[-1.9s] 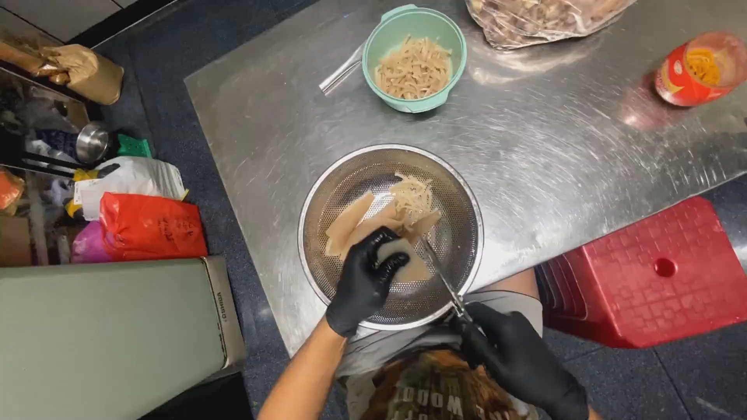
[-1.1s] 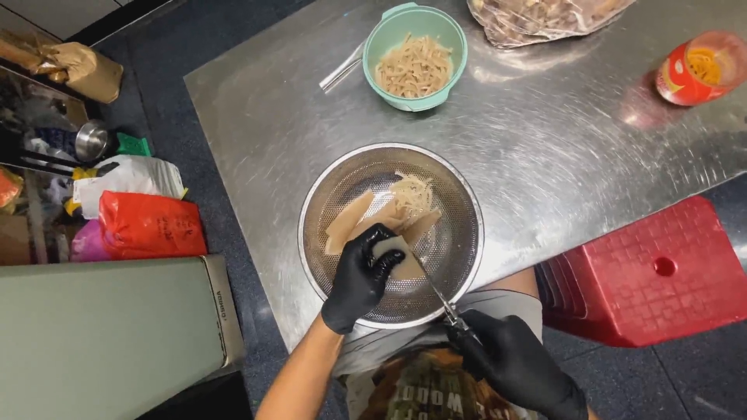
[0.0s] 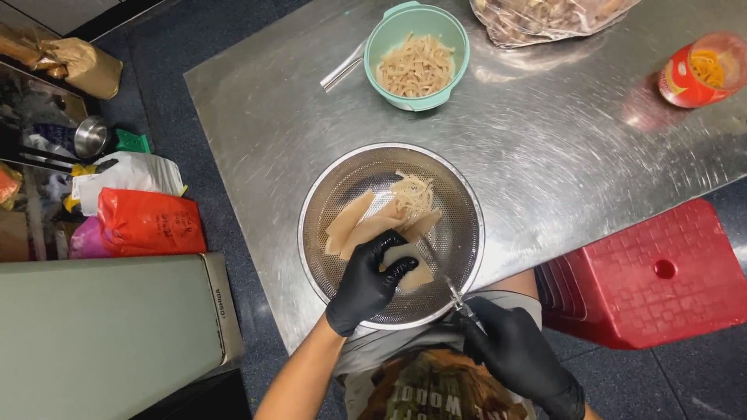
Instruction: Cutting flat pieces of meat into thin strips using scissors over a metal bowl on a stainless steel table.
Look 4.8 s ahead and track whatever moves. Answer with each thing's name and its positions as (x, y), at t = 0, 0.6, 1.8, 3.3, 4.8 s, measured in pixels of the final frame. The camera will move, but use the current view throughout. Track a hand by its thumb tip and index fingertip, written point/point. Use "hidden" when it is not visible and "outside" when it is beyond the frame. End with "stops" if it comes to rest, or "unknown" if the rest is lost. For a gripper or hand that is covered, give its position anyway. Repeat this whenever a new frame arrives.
metal kitchen scissors: (458, 300) (465, 281) (451, 304) stops
pale flat piece of meat: (409, 264) (393, 270) (378, 248) (383, 251) (405, 263)
left hand: (412, 250)/(421, 265) (420, 276)/(410, 282) (380, 241)/(381, 236) (390, 248)/(395, 231) (408, 257)/(415, 263)
right hand: (458, 321)/(452, 317) (472, 298)/(491, 276) (458, 326)/(436, 318) (448, 334)/(440, 310) (449, 329)/(443, 323)

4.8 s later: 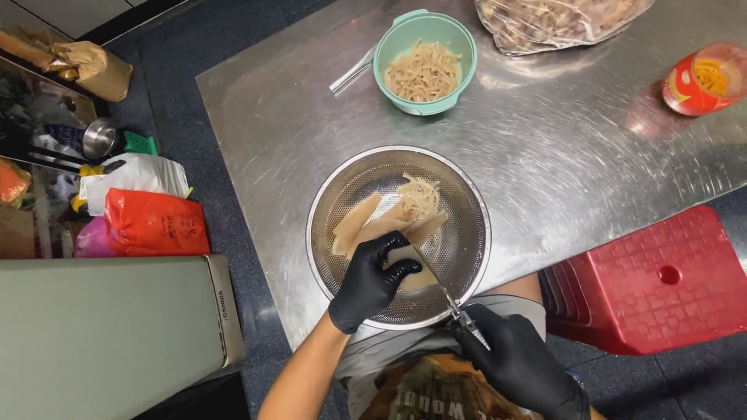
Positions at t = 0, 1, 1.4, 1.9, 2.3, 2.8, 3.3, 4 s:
metal kitchen scissors: (454, 308) (453, 310) (454, 312) (454, 313) (455, 310) (452, 300) (474, 299) (463, 310)
pale flat piece of meat: (412, 265) (400, 253) (402, 254) (401, 257) (408, 263) (412, 265) (373, 240) (393, 244)
left hand: (415, 259)/(422, 264) (414, 254)/(412, 261) (411, 250)/(410, 239) (412, 252)/(414, 260) (428, 272)/(420, 270) (422, 259)/(420, 272) (382, 241)/(384, 244) (382, 234)/(384, 224)
right hand: (455, 331)/(448, 325) (456, 334)/(444, 332) (456, 335)/(448, 324) (456, 336)/(449, 328) (459, 331)/(452, 325) (453, 322)/(456, 327) (476, 322)/(459, 316) (467, 336)/(450, 316)

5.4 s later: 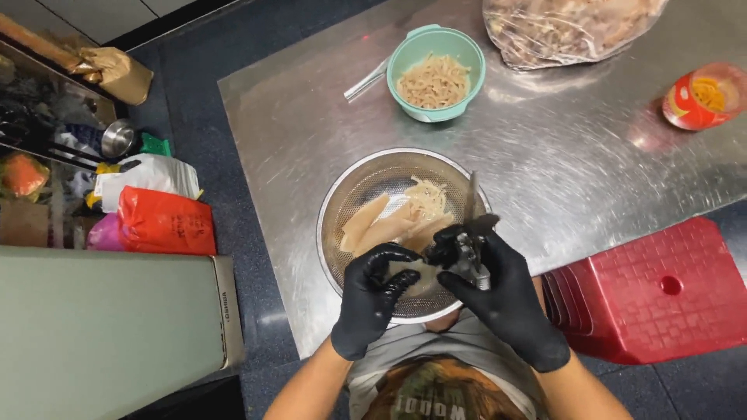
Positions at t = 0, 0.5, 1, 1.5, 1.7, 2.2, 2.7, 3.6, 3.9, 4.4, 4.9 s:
metal kitchen scissors: (468, 241) (443, 240) (462, 250) (459, 309) (474, 292) (473, 281) (509, 286) (486, 323) (471, 319) (466, 310) (466, 310)
pale flat piece of meat: (418, 274) (405, 255) (406, 251) (416, 253) (410, 250) (408, 263) (438, 256) (454, 252) (436, 254) (426, 252) (425, 254)
left hand: (419, 271)/(419, 262) (410, 259)/(413, 235) (404, 245)/(411, 244) (410, 245)/(411, 242) (400, 243)/(405, 238) (403, 254)/(406, 246) (427, 247)/(428, 245) (444, 242)/(452, 240) (428, 244)/(428, 248) stops
right hand: (439, 277)/(445, 241) (420, 259)/(427, 235) (449, 279)/(440, 262) (451, 335)/(445, 332) (463, 317)/(464, 312) (471, 292)/(493, 264) (503, 295)/(524, 285) (482, 348)/(460, 337) (465, 341)/(453, 332) (460, 334)/(452, 324) (461, 328)/(446, 316)

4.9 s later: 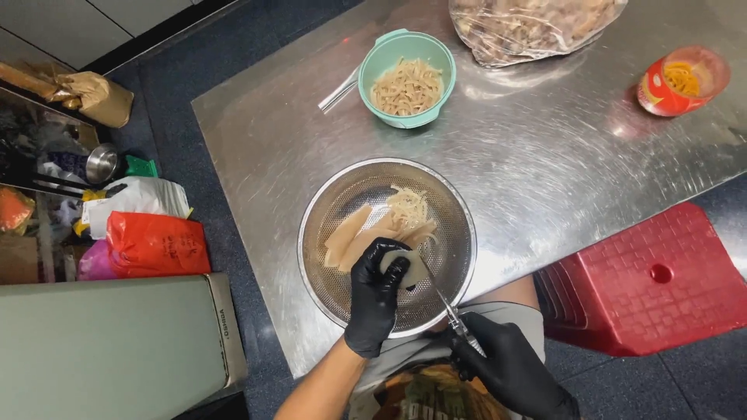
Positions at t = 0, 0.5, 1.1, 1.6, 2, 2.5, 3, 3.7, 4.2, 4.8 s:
right hand: (450, 339)/(436, 326) (450, 337)/(439, 325) (443, 330)/(437, 332) (441, 324)/(433, 329) (448, 334)/(432, 328) (447, 334)/(435, 325) (447, 333)/(437, 327) (447, 337)/(435, 329) (450, 339)/(445, 336) (455, 335)/(438, 331)

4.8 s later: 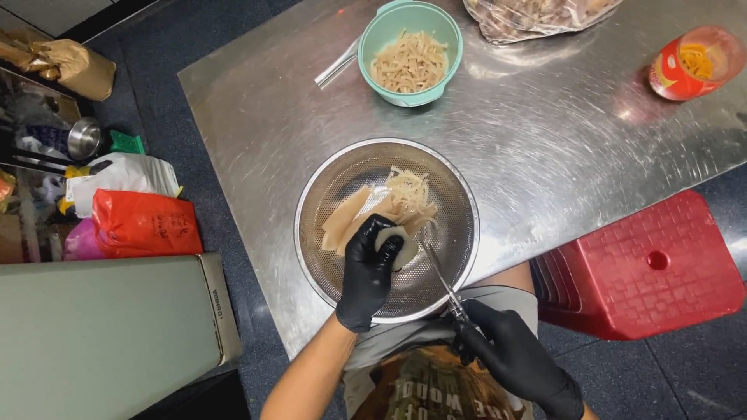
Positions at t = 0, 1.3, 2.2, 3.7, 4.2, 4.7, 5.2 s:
pale flat piece of meat: (402, 246) (413, 257) (408, 254) (409, 256) (409, 260) (415, 260) (406, 253)
left hand: (399, 234)/(403, 232) (420, 249)/(422, 257) (405, 246)/(406, 245) (408, 247)/(414, 247) (411, 251)/(410, 255) (409, 252)/(414, 238) (401, 245)/(404, 243)

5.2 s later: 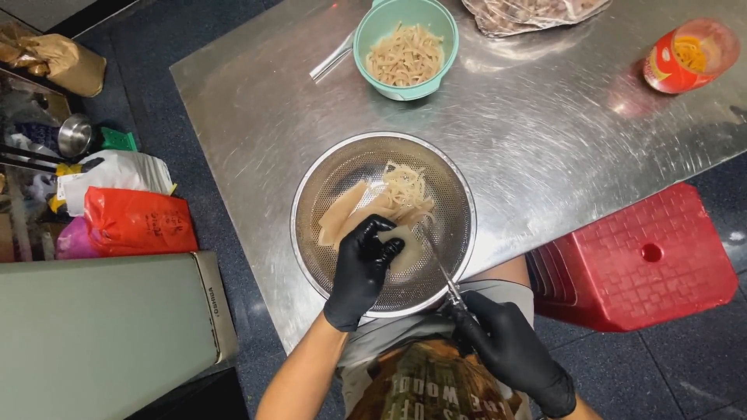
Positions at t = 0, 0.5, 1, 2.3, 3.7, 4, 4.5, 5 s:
pale flat piece of meat: (404, 247) (408, 254) (407, 255) (404, 257) (417, 260) (397, 248) (406, 251) (404, 250)
left hand: (399, 240)/(401, 237) (406, 245)/(404, 242) (406, 247)/(404, 243) (405, 249)/(401, 246) (419, 265)/(414, 255) (394, 246)/(397, 239) (405, 252)/(405, 241) (401, 249)/(402, 235)
right hand: (454, 308)/(441, 310) (451, 318)/(439, 318) (450, 320)/(444, 323) (449, 325)/(441, 313) (456, 308)/(438, 301) (453, 310)/(439, 311) (446, 316)/(431, 303) (446, 318)/(438, 321)

